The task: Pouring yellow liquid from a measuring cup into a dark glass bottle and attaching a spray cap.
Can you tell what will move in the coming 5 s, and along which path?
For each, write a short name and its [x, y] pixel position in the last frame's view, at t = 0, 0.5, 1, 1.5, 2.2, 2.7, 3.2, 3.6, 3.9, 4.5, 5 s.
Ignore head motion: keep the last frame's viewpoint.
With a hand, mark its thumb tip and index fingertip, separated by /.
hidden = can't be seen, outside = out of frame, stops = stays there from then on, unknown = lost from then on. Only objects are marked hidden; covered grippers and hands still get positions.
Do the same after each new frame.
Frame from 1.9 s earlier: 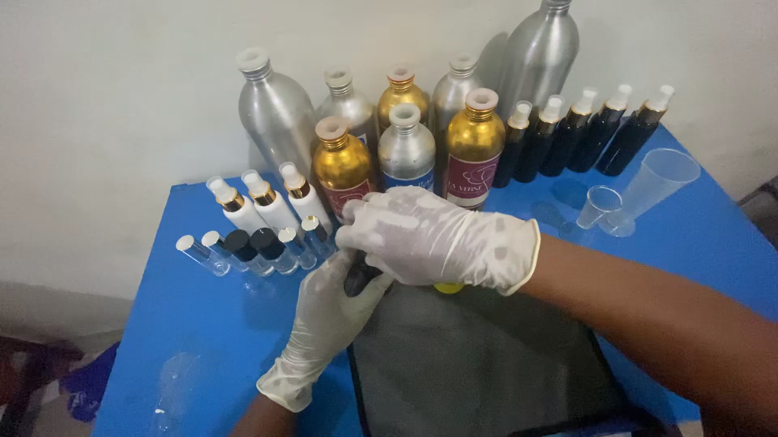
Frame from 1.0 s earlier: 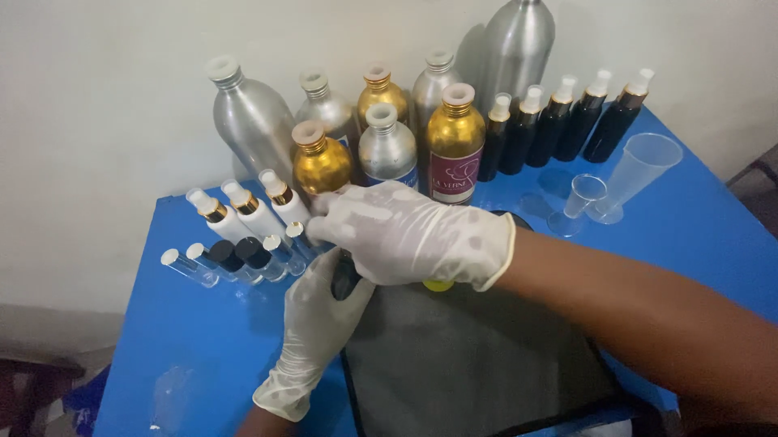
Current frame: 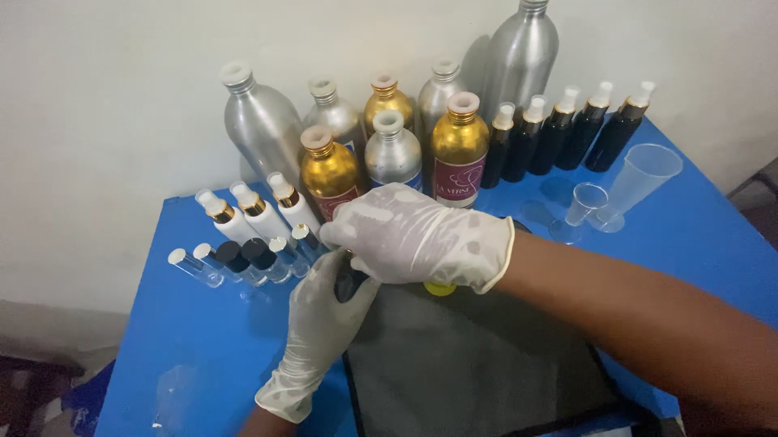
dark glass bottle: [349, 282] [359, 269] [355, 267] [357, 266] [361, 270] [363, 271] [366, 270] [368, 271] [374, 275] [380, 277] [382, 281]
white and gold spray cap with dip tube: hidden [379, 200] [499, 177] [531, 215] [502, 242] [493, 242] [500, 231] stops
small clear measuring cup: [440, 288] [440, 288] [440, 288] [440, 288] [440, 288] [440, 288] [440, 288] [440, 288] [434, 258] [462, 254] [465, 266]
left hand: [379, 276]/[354, 250] [381, 277]/[360, 253] [378, 275]/[356, 256] [380, 276]/[356, 254] [384, 278]/[361, 256] [387, 279]/[363, 255] [389, 281]/[365, 254] [392, 282]/[368, 253] [397, 285]/[377, 257] [405, 287]/[385, 261] [407, 289]/[388, 264]
right hand: [361, 269]/[347, 246] [378, 212]/[352, 202] [494, 200]/[477, 171] [520, 235]/[512, 212] [496, 254]/[491, 238] [490, 257]/[490, 224] [483, 281]/[484, 222] [445, 298]/[436, 221] [434, 300]/[427, 230] [439, 306]/[441, 234] [436, 316]/[444, 246]

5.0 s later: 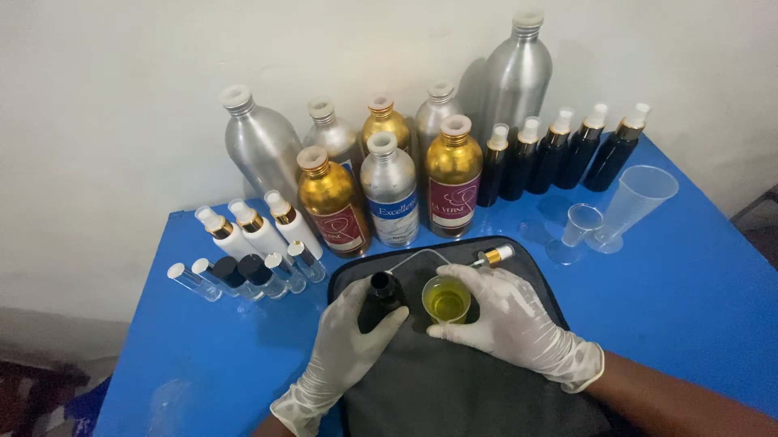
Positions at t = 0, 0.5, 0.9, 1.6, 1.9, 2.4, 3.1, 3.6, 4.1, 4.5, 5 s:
dark glass bottle: [381, 302] [382, 301] [386, 301] [385, 299] [389, 299] [398, 307] [402, 301] stops
small clear measuring cup: [446, 301] [448, 302] [450, 303] [451, 295] [454, 260] [436, 234] [442, 240] stops
left hand: [405, 312]/[387, 286] [406, 312]/[387, 286] [410, 317]/[387, 284] [409, 314]/[390, 289] [410, 315]/[391, 280] [416, 323]/[400, 282] [421, 318]/[402, 276] stops
right hand: [433, 339]/[442, 268] [430, 342]/[441, 260] [446, 337]/[441, 270] [444, 328]/[442, 271] [443, 293]/[452, 233] [425, 264]/[440, 210] [435, 268]/[448, 209] stops

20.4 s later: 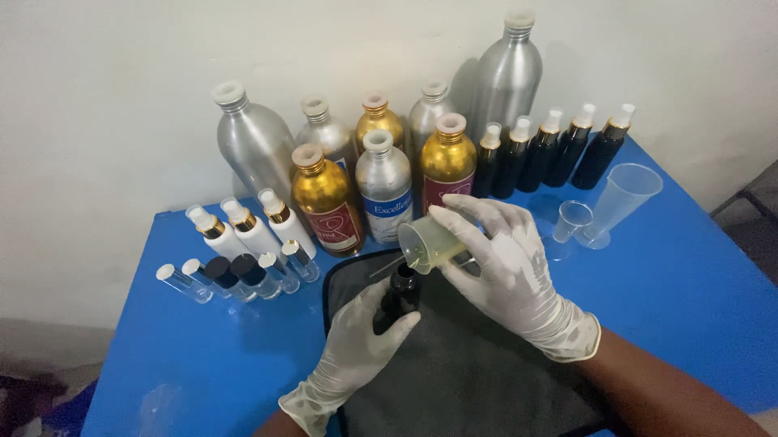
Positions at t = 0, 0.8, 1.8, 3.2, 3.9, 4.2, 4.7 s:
small clear measuring cup: [433, 242] [431, 243] [427, 248] [410, 256] [401, 253] [406, 243] [412, 239]
right hand: [443, 261]/[438, 208] [444, 262]/[435, 209] [449, 264]/[429, 216] [439, 260]/[398, 228] [429, 258]/[386, 227] [431, 250]/[394, 214] [442, 247]/[404, 214]

